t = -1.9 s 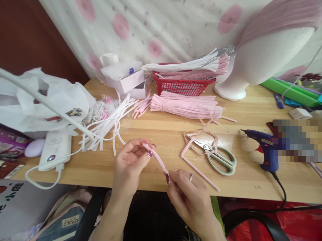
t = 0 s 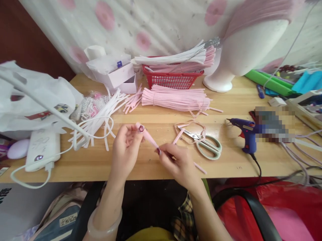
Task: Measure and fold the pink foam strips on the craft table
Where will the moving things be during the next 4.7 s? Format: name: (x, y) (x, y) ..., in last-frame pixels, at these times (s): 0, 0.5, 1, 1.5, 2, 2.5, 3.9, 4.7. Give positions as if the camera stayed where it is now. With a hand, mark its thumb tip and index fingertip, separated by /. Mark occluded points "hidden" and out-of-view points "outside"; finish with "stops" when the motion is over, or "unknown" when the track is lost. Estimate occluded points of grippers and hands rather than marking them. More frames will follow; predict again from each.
folded pink fuzzy strip: (153, 143) (156, 115) (226, 120) (233, 132) (225, 117) (187, 107) (191, 125) (178, 135)
thin pink ribbon: (193, 126) (193, 126) (193, 126) (200, 131) (186, 111) (164, 98) (170, 128) (163, 134)
left hand: (143, 128)/(141, 130) outside/(231, 240) (178, 154)/(186, 154) (206, 139)/(203, 141) (204, 89)/(188, 86) (177, 96)/(162, 76) (163, 117)/(155, 134) (148, 125)/(152, 126)
right hand: (160, 152)/(157, 159) (162, 128)/(163, 137) (227, 134)/(216, 134) (236, 143)/(222, 144) (228, 126)/(212, 128) (191, 116)/(178, 120) (192, 134)/(181, 141) (184, 144)/(177, 149)

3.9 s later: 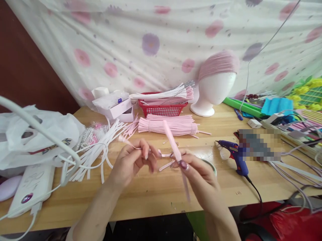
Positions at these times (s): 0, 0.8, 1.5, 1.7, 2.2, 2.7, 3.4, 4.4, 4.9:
folded pink fuzzy strip: (177, 153) (169, 162) (161, 175) (164, 177) (161, 175) (163, 175) (161, 180) (158, 180) (157, 181)
thin pink ribbon: (162, 155) (157, 160) (169, 184) (170, 174) (169, 172) (169, 175) (169, 171) (175, 161) (175, 163)
left hand: (154, 148)/(148, 162) (142, 154)/(146, 154) (140, 170)/(134, 147) (134, 160)/(129, 145) (139, 167)/(146, 157) (145, 169)/(148, 159) (142, 167)/(137, 156) (133, 167)/(126, 162) unknown
right hand: (178, 161)/(171, 168) (175, 170)/(170, 176) (171, 176)/(169, 190) (175, 183)/(176, 196) (175, 181)/(175, 193) (178, 179)/(176, 188) (173, 188)/(173, 198) (165, 189)/(163, 174) (171, 182)/(165, 186)

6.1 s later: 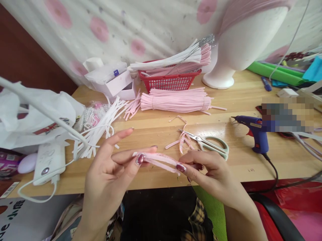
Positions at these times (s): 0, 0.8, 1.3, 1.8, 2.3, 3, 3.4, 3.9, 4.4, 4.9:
folded pink fuzzy strip: (168, 164) (168, 164) (167, 163) (167, 160) (166, 160) (166, 160) (165, 156) (164, 158) (163, 154) (159, 157)
thin pink ribbon: (181, 145) (181, 144) (181, 144) (181, 143) (181, 143) (181, 142) (182, 137) (182, 140) (182, 140) (178, 149)
left hand: (142, 149)/(132, 131) (141, 148)/(126, 134) (140, 147)/(128, 138) (143, 145)/(129, 139) (142, 146)/(134, 146) (140, 147)/(134, 146) (138, 148)/(131, 143) (138, 148)/(131, 143) (133, 142)/(131, 140) (140, 145)/(146, 140)
right hand: (178, 165)/(178, 173) (178, 169)/(171, 164) (179, 169)/(168, 167) (177, 169)/(171, 170) (174, 169)/(174, 175) (173, 169)/(170, 163) (167, 167)/(172, 152) (169, 161)/(168, 159) (173, 158)/(172, 165) (166, 162)/(164, 172)

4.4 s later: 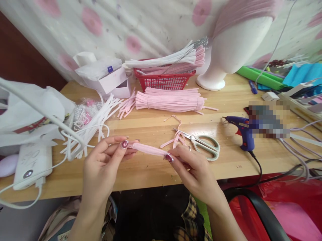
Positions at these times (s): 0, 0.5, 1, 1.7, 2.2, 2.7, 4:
folded pink fuzzy strip: (158, 153) (154, 156) (148, 161) (140, 166) (143, 175) (141, 166) (140, 167)
thin pink ribbon: (176, 139) (172, 148) stops
left hand: (128, 141)/(126, 139) (135, 144)/(141, 139) (128, 143)/(130, 142) (146, 166)/(149, 168) (149, 173)/(154, 176) (151, 166)/(152, 170) (151, 168)/(151, 178)
right hand: (168, 157)/(166, 163) (161, 160)/(159, 171) (157, 168)/(147, 177) (153, 169)/(151, 186) (156, 177)/(157, 189) (155, 174)/(160, 189) (151, 177)/(153, 192)

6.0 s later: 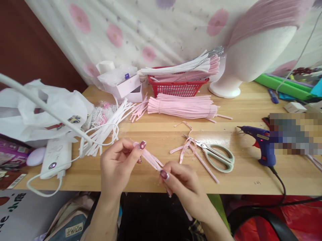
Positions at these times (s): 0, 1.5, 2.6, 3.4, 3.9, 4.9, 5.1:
folded pink fuzzy strip: (156, 165) (160, 166) (142, 178) (138, 171) (135, 162) (157, 136) (158, 146)
folded pink fuzzy strip: (193, 150) (193, 150) (189, 147) (154, 127) (177, 105) (176, 154) (170, 156)
thin pink ribbon: (183, 153) (183, 153) (183, 153) (158, 151) (160, 132) stops
left hand: (144, 143)/(139, 156) (147, 141)/(145, 143) (137, 155)/(129, 154) (138, 150)/(138, 149) (133, 141)/(134, 139) (153, 110)/(148, 113) (157, 119)/(150, 120)
right hand: (160, 171)/(161, 188) (165, 172)/(162, 188) (187, 138)/(184, 139) (151, 127)/(151, 130) (168, 109)/(178, 97) (168, 151)/(173, 152) (163, 156)/(169, 156)

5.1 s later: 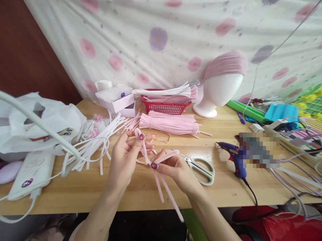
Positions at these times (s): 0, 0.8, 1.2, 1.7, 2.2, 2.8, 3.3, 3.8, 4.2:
folded pink fuzzy strip: (146, 157) (146, 160) (143, 158) (147, 160) (147, 161) (151, 157) (156, 164) (154, 162) (156, 157)
folded pink fuzzy strip: (157, 167) (155, 172) (148, 174) (146, 175) (149, 174) (161, 157) (158, 162) stops
left hand: (146, 133)/(141, 134) (146, 159)/(150, 160) (146, 160)/(147, 160) (146, 163)/(150, 166) (146, 157)/(147, 157) (150, 154)/(147, 151) (153, 162)/(156, 159) (153, 157)/(155, 158) (157, 156)/(155, 156)
right hand: (151, 167)/(156, 167) (153, 174)/(157, 172) (148, 179)/(151, 174) (143, 182)/(149, 180) (147, 182)/(152, 180) (157, 157)/(160, 159) (152, 163)/(151, 164) (155, 162)/(152, 169) (150, 146)/(152, 154)

